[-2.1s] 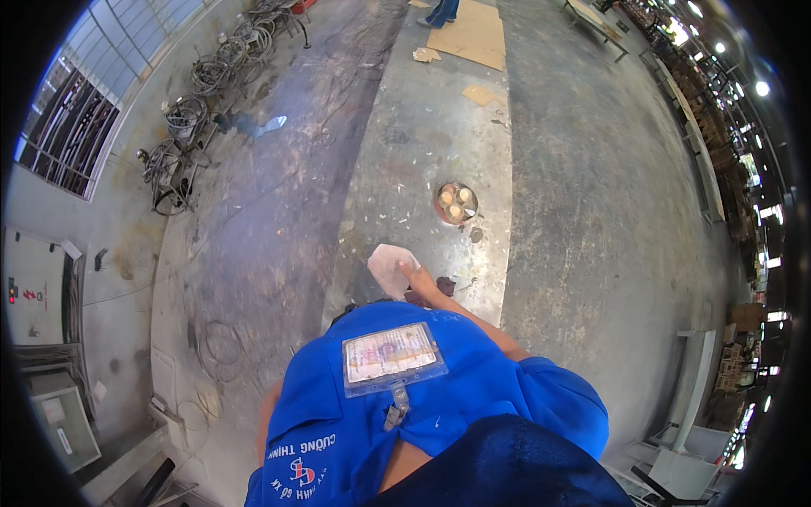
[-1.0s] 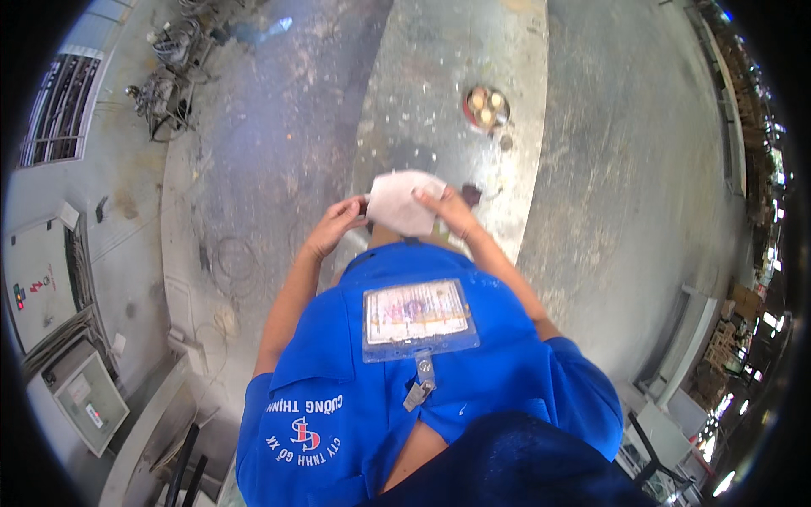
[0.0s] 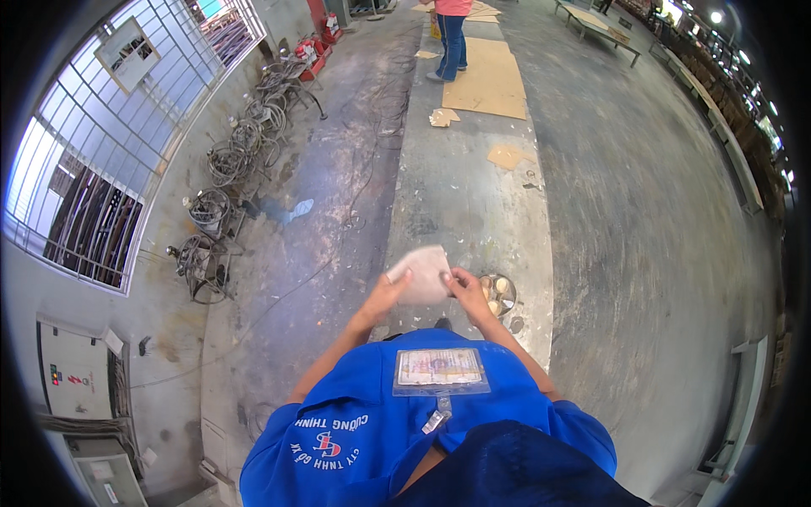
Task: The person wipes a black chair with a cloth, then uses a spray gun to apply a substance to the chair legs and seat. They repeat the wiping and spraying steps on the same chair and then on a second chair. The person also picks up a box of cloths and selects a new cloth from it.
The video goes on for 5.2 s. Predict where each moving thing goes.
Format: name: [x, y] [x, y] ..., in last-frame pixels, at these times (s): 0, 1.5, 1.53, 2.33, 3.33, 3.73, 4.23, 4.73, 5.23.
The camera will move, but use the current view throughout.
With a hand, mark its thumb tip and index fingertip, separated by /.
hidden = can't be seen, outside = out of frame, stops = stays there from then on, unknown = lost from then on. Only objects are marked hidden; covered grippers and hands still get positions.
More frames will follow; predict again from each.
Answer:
pale pinkish-white cloth: [422, 274] [323, 228] [325, 223] [349, 219] [535, 244] [510, 183] [517, 216] [433, 90] [414, 40]
left hand: [409, 272]/[416, 265] [318, 225]/[319, 237] [319, 223]/[320, 235] [348, 208]/[349, 222] [355, 192]/[355, 196] [363, 198]/[359, 200] [345, 214]/[339, 215] [421, 86]/[410, 72] [415, 41]/[417, 46]
right hand: [444, 277]/[440, 278] [501, 208]/[505, 211] [497, 196]/[501, 197] [498, 221]/[503, 228] [543, 239]/[548, 244] [517, 178]/[524, 185] [527, 211]/[530, 217] [447, 89]/[445, 92] [424, 37]/[422, 39]

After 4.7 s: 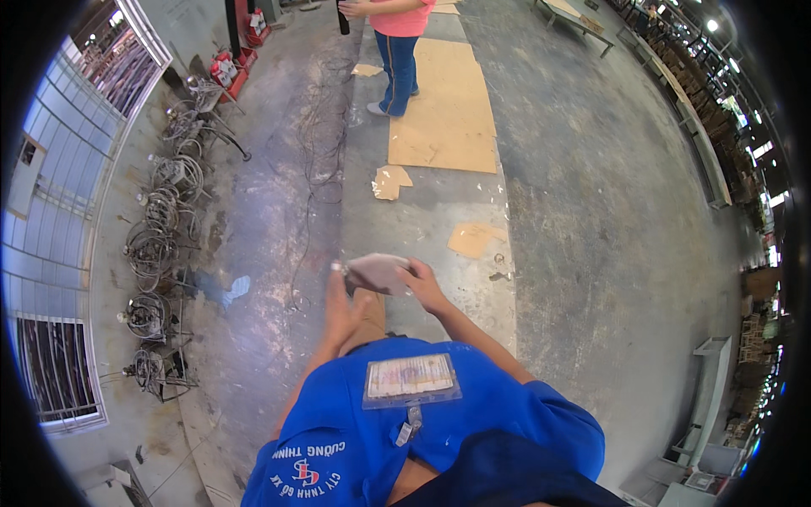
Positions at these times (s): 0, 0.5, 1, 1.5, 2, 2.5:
pale pinkish-white cloth: [378, 273] [337, 165] [323, 95] [267, 112] [271, 63] [260, 66]
left hand: [359, 292]/[337, 266] [339, 181]/[345, 174] [312, 92]/[320, 98] [259, 110]/[256, 117] [264, 62]/[262, 66] [256, 64]/[253, 72]
right hand: [400, 274]/[398, 271] [357, 156]/[352, 154] [349, 57]/[346, 56] outside outside unknown

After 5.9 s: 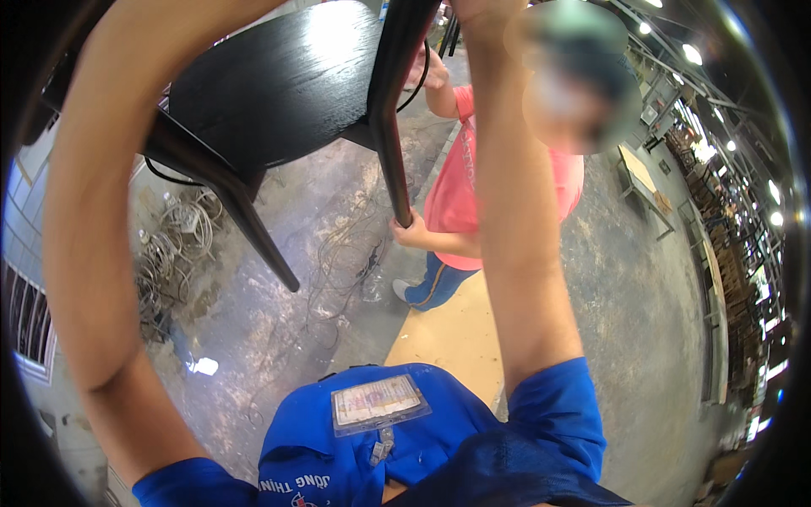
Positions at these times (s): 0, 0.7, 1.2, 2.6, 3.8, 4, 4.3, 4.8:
pale pinkish-white cloth: hidden hidden hidden hidden [112, 233] [91, 256] [76, 287] [217, 381]
black wooden chair: [279, 91] [254, 126] [281, 138] [309, 135] [293, 129] [290, 128] [288, 130] [277, 131]
left hand: outside outside [108, 16]/outside [69, 210]/[100, 125] [138, 260]/[116, 207] [130, 270]/[113, 205] [97, 278]/[80, 224] [215, 383]/[175, 344]
right hand: outside [208, 36]/outside outside [310, 249]/[329, 217] [266, 337]/[257, 300] [263, 333]/[255, 294] [261, 343]/[251, 306] [263, 372]/[260, 347]

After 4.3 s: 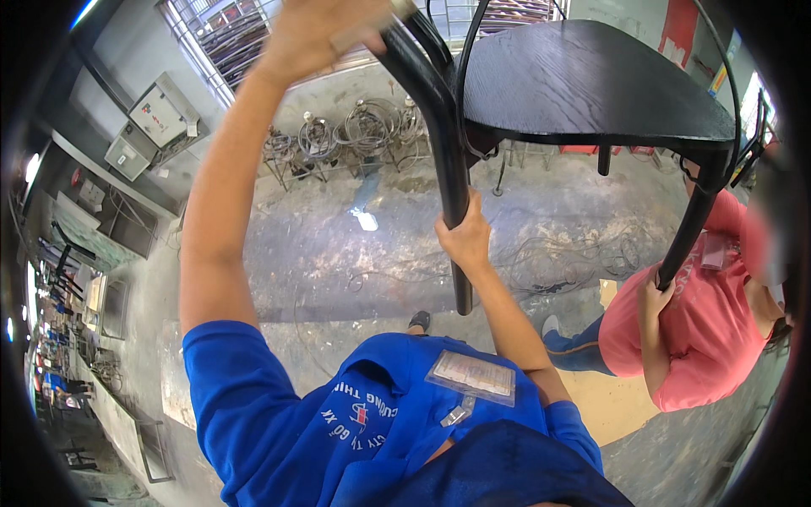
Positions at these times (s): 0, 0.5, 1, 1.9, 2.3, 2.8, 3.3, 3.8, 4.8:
pale pinkish-white cloth: [370, 28] [389, 186] [385, 125] [380, 273] [384, 260] [379, 262] [328, 278] [278, 228] [236, 255]
black wooden chair: [589, 89] [578, 93] [564, 105] [508, 131] [508, 111] [453, 134] [450, 75] [450, 75] [557, 93]
left hand: [391, 36]/[406, 3] [388, 183]/[389, 138] [397, 148]/[395, 121] [396, 283]/[397, 271] [394, 270]/[394, 258] [372, 250]/[381, 251] [317, 265]/[326, 263] [257, 223]/[270, 213] [226, 244]/[235, 244]
right hand: [440, 213]/[462, 185] [416, 235]/[433, 219] [402, 250]/[425, 240] [405, 167]/[384, 124] [435, 124]/[403, 82] [501, 137]/[527, 89] [429, 239]/[449, 215] [331, 267]/[340, 235] outside

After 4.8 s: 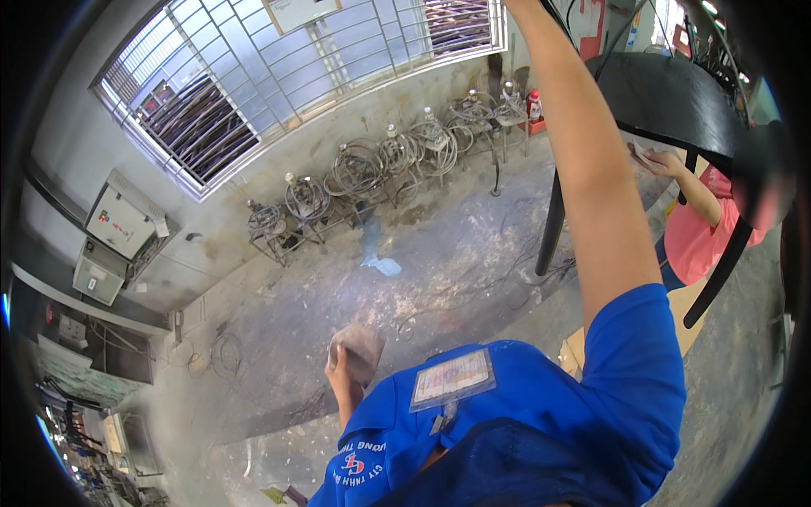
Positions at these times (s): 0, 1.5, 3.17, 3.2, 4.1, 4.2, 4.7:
pale pinkish-white cloth: [359, 351] [359, 327] [435, 318] [434, 313] [434, 264] [462, 264] [389, 202]
black wooden chair: [665, 104] [678, 116] [622, 126] [624, 128] [542, 96] [543, 86] [521, 84]
left hand: [339, 343]/[344, 338] [336, 327]/[344, 315] [413, 312]/[417, 305] [414, 308]/[416, 299] [446, 258]/[434, 245] [470, 266]/[463, 249] [397, 221]/[390, 193]
right hand: outside outside [469, 200]/[457, 184] [474, 214]/[465, 199] [689, 173]/[693, 152] [692, 187]/[695, 161] [309, 109]/[346, 44]

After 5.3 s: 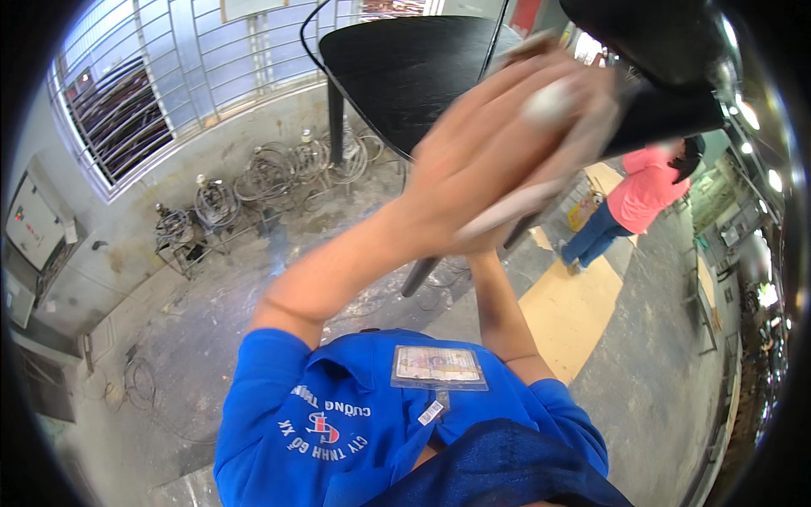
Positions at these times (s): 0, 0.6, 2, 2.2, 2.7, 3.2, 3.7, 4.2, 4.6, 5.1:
pale pinkish-white cloth: [558, 158] [626, 167] [542, 170] [548, 162] [651, 165] [472, 40] [578, 21] [583, 8] [595, 20] [553, 3]
black wooden chair: [424, 76] [433, 99] [524, 163] [531, 153] [415, 130] [293, 133] [303, 149] [367, 106] [365, 99] [280, 126]
left hand: [537, 191]/[526, 93] [631, 192]/[625, 140] [557, 180]/[544, 150] [561, 175]/[543, 141] [656, 183]/[668, 123] [468, 19]/outside [560, 36]/[602, 20] [571, 29]/[597, 7] [587, 45]/[623, 24] [535, 27]/[567, 3]
right hand: [459, 170]/[485, 163] [476, 179]/[497, 163] [718, 138]/[734, 122] [747, 151]/[732, 127] [695, 92]/[671, 62] [721, 126]/[693, 82] [736, 189]/[736, 139] [713, 178]/[720, 134] [706, 167]/[713, 124] [695, 177]/[700, 128]

